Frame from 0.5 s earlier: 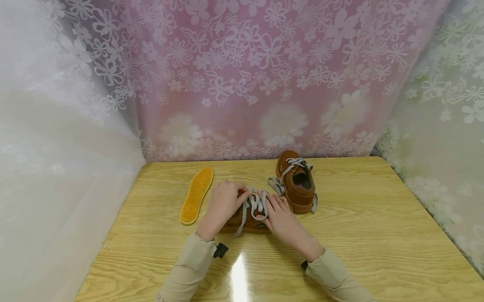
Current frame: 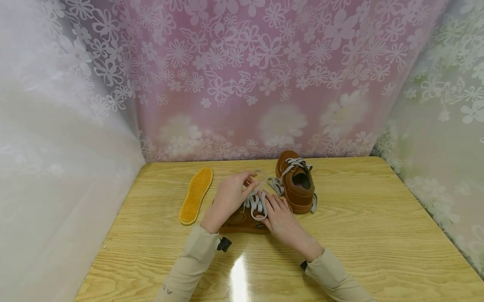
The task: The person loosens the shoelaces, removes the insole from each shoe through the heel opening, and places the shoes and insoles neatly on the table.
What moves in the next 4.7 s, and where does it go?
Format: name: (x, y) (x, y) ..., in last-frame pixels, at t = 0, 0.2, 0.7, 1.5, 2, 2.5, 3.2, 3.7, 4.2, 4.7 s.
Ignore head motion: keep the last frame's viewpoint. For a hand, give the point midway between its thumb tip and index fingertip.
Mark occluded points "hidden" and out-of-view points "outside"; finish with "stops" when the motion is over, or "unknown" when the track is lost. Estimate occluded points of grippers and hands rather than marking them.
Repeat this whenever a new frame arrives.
left hand: (263, 180) (257, 194) (254, 178) (242, 171) (239, 160) (254, 194) (261, 195) (257, 228) (246, 209) (252, 211)

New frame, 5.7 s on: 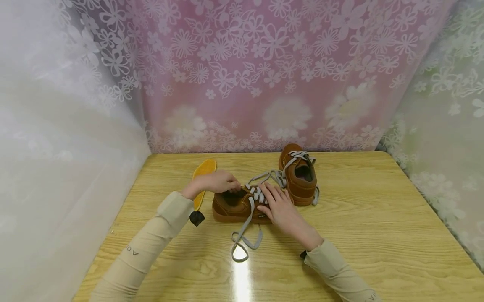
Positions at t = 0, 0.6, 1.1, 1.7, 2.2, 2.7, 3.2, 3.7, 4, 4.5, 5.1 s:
yellow insole: hidden hidden hidden hidden hidden (235, 201) (231, 197) (231, 197) (230, 194) (222, 193) (223, 195)
left hand: (245, 189) (245, 192) (240, 192) (245, 197) (244, 199) (241, 201) (246, 192) (238, 196) (241, 189) (225, 183) (231, 198)

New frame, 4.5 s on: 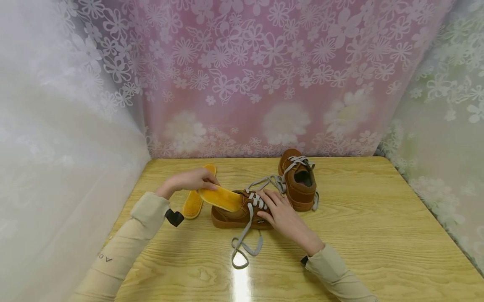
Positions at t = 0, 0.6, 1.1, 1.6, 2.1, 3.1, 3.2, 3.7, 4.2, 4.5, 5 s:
yellow insole: (222, 198) (223, 199) (224, 199) (222, 196) (204, 169) (216, 186) (214, 186) (213, 186) (215, 184) (213, 186) (210, 190)
left hand: (225, 187) (231, 202) (232, 205) (221, 197) (195, 176) (220, 194) (219, 194) (219, 194) (219, 195) (218, 196) (233, 186)

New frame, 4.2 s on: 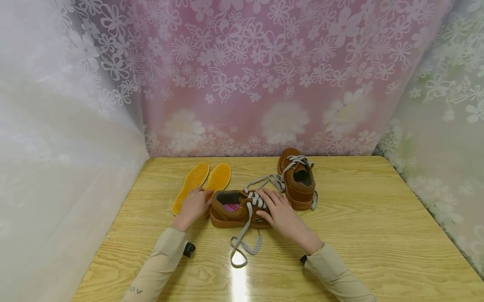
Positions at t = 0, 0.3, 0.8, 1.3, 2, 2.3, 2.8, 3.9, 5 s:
brown shoe with grey laces: (247, 210) (247, 210) (247, 210) (249, 210) (247, 213) (251, 213) (252, 212) (260, 219) (261, 220)
left hand: (218, 194) (217, 195) (232, 185) (239, 189) (236, 200) (240, 204) (239, 203) (257, 215) (243, 198)

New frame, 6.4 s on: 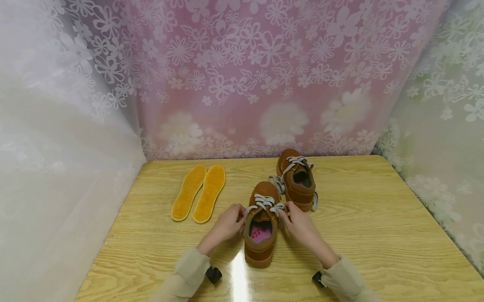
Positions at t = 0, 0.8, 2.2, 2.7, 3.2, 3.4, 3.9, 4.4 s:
brown shoe with grey laces: (261, 223) (261, 224) (282, 198) (329, 195) (346, 212) (341, 210) (335, 191) (327, 179)
left hand: (251, 216) (252, 211) (273, 193) (323, 186) (347, 209) (342, 208) (337, 197) (334, 196)
right hand: (285, 208) (277, 212) (298, 184) (352, 180) (370, 195) (363, 192) (354, 175) (342, 168)

